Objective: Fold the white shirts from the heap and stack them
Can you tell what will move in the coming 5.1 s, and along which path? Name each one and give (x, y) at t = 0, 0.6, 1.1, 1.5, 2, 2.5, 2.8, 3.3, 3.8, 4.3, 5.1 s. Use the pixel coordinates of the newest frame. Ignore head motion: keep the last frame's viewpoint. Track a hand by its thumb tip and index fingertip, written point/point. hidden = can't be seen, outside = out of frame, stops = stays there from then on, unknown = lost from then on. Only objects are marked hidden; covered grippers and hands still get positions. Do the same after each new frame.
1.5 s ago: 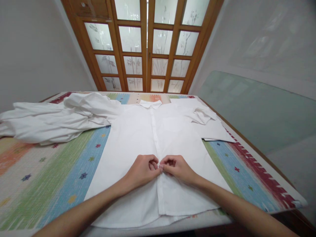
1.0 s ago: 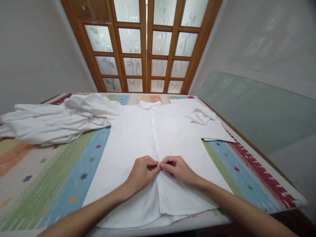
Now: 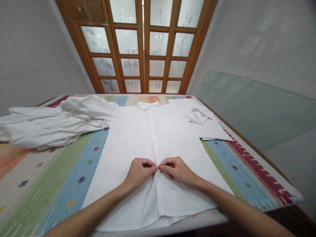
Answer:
left hand: (158, 167)/(158, 169) (157, 168)/(154, 164) (158, 172)/(158, 166) (154, 172)/(157, 165) (155, 171)/(155, 167) (157, 168)/(156, 169) (157, 168)/(158, 172) (154, 171)/(156, 173) (154, 169)/(157, 173) stops

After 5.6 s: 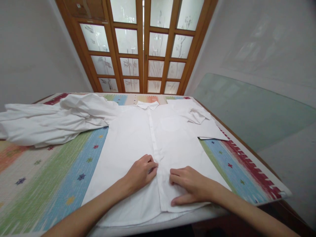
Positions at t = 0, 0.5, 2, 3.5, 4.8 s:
left hand: (157, 169)/(160, 169) (156, 182)/(159, 179) (165, 222)/(162, 223) (145, 183)/(150, 160) (159, 161)/(159, 146)
right hand: (173, 203)/(174, 187) (167, 214)/(169, 201) (171, 210)/(174, 212) (169, 183)/(164, 156) (161, 142)/(159, 133)

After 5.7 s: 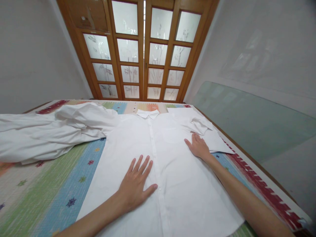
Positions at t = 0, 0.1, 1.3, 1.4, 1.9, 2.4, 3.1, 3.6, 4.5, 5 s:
white button-up shirt: (155, 161) (155, 161) (155, 161) (155, 161) (155, 161) (155, 161) (155, 161) (155, 161) (155, 161) (152, 154)
left hand: (155, 188)/(155, 164) (154, 195)/(160, 174) (156, 177)/(158, 160) (157, 177)/(157, 160) (156, 181)/(159, 160) (158, 151)/(156, 140) (153, 139)/(151, 131) (154, 141)/(150, 132) stops
right hand: (186, 140)/(193, 135) (186, 141)/(193, 135) (175, 188)/(175, 163) (177, 179)/(179, 158) (163, 179)/(162, 155) (173, 202)/(165, 162) (156, 141)/(153, 136) (144, 128)/(144, 124) (143, 123)/(145, 116) (143, 115)/(145, 115)

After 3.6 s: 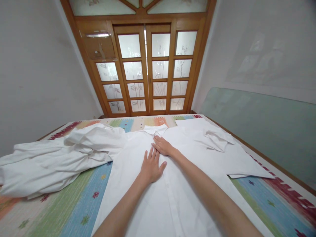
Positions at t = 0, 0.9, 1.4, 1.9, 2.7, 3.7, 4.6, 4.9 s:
right hand: (152, 145)/(152, 141) (151, 140)/(153, 132) (151, 131)/(153, 131) (151, 131)/(152, 130) (148, 135)/(147, 130) (152, 137)/(151, 132) (190, 136)/(191, 132) (207, 135)/(211, 130)

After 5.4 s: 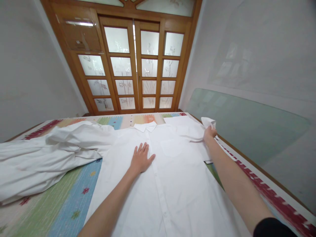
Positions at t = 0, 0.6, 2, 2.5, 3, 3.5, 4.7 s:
left hand: (154, 155)/(149, 145) (153, 152)/(141, 137) (133, 154)/(140, 145) (141, 172)/(142, 151) (136, 150)/(127, 159) (118, 157)/(122, 153) (129, 149)/(129, 151)
right hand: (208, 124)/(205, 124) (168, 136)/(166, 137) (180, 142)/(174, 140) (185, 142)/(177, 138) (184, 144)/(179, 136) (184, 140)/(181, 137) (186, 145)/(179, 132)

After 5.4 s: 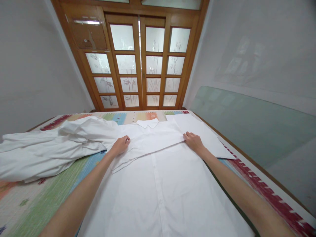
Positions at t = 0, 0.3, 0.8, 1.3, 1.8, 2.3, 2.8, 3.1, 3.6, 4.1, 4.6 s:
white button-up shirt: (156, 170) (156, 170) (156, 168) (155, 165) (155, 162) (154, 161) (154, 160) (154, 160) (154, 162) (155, 165) (156, 167)
left hand: (129, 141)/(130, 142) (129, 140)/(130, 141) (131, 142)/(130, 143) (131, 141)/(131, 143) (131, 140)/(128, 141) (131, 130)/(126, 133) (130, 130)/(123, 133) (129, 131)/(123, 134) (129, 131)/(122, 134) (128, 131)/(122, 137) (127, 132)/(121, 137)
right hand: (187, 139)/(185, 138) (187, 137)/(186, 136) (187, 136)/(185, 136) (178, 127)/(174, 125) (172, 124)/(171, 124) (175, 122)/(175, 122) (178, 124)/(178, 123) (177, 123)/(177, 123) (171, 130)/(175, 126) (182, 136)/(180, 127) (185, 137)/(181, 130)

